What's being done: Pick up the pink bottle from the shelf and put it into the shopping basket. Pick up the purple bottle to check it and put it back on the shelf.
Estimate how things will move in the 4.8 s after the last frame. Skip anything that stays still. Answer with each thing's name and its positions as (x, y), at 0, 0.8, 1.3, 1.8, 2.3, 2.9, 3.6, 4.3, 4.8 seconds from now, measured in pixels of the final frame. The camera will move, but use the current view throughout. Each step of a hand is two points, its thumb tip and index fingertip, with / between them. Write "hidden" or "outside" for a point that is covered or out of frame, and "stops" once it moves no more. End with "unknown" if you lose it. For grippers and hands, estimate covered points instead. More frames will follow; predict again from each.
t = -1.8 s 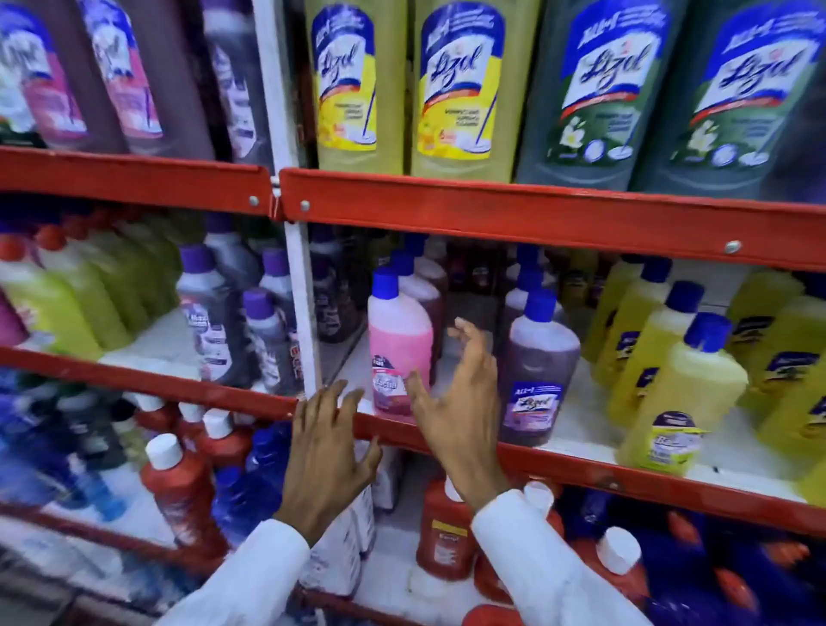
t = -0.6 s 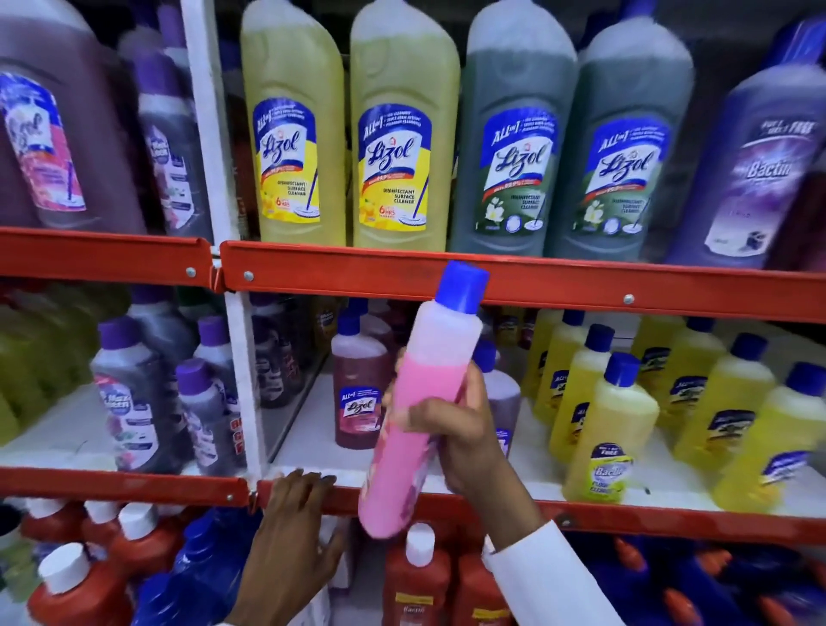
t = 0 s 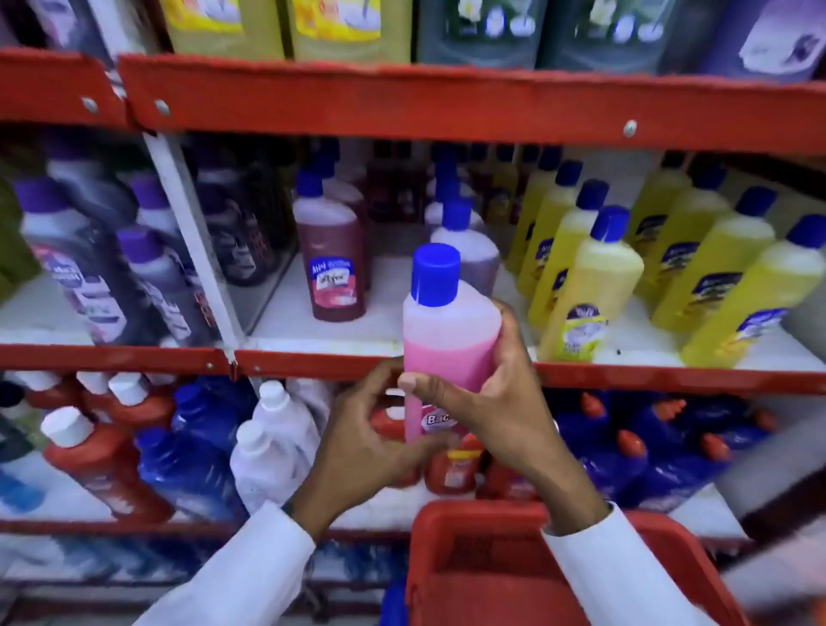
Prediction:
pink bottle with blue cap: (447, 351) (502, 578) (496, 574) stops
purple Lizol bottle: (467, 258) (467, 258) (467, 258) (467, 258) (457, 267) (592, 237) (533, 224) (452, 274) (450, 287)
left hand: (457, 429)/(432, 371) (491, 603)/(494, 582) (470, 593)/(470, 561) (418, 382)/(404, 344) (401, 384)/(396, 347) (401, 384)/(404, 360) (405, 386)/(402, 352) (402, 383)/(401, 349) (425, 381)/(413, 347)
right hand: (401, 381)/(455, 300) (507, 605)/(505, 570) (515, 558)/(502, 522) (474, 336)/(492, 309) (422, 289)/(481, 257) (593, 269)/(501, 173) (458, 246)/(551, 202) (408, 278)/(482, 258) (458, 297)/(515, 269)

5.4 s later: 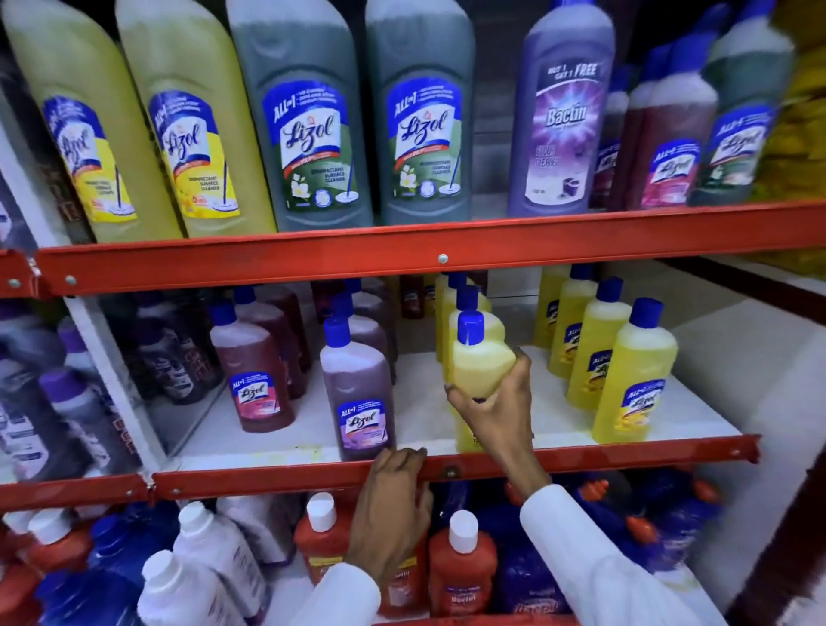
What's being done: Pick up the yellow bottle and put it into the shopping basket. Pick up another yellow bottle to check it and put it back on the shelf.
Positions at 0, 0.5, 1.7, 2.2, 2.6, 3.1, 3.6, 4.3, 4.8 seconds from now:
yellow Bactin bottle: (481, 381) (541, 362) (540, 404) (547, 572) outside outside outside hidden hidden
yellow Lizol bottle: (635, 374) (635, 374) (635, 374) (635, 374) (635, 374) (635, 374) (635, 374) (632, 368) (730, 373)
left hand: (424, 487)/(426, 449) (428, 492)/(430, 458) (434, 499)/(426, 459) outside/(542, 610) outside outside (581, 521)/(574, 473) (559, 485)/(546, 434) (560, 490)/(544, 441)
right hand: (446, 388)/(502, 347) (506, 360)/(537, 312) (467, 386)/(554, 343) (521, 579)/(547, 521) outside outside (646, 486)/(652, 469) (607, 387)/(666, 342) (767, 386)/(676, 331)

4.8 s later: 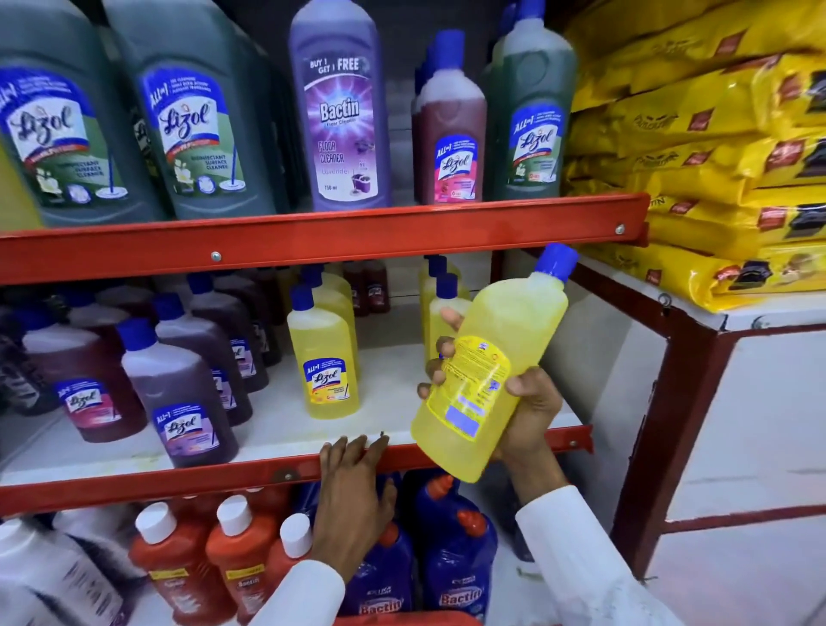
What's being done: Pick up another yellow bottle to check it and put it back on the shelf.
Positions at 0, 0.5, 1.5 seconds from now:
yellow Lizol bottle: (492, 367) (497, 374) (472, 363)
right hand: (497, 379)/(443, 325) (498, 406)/(439, 355) (427, 371)/(494, 349)

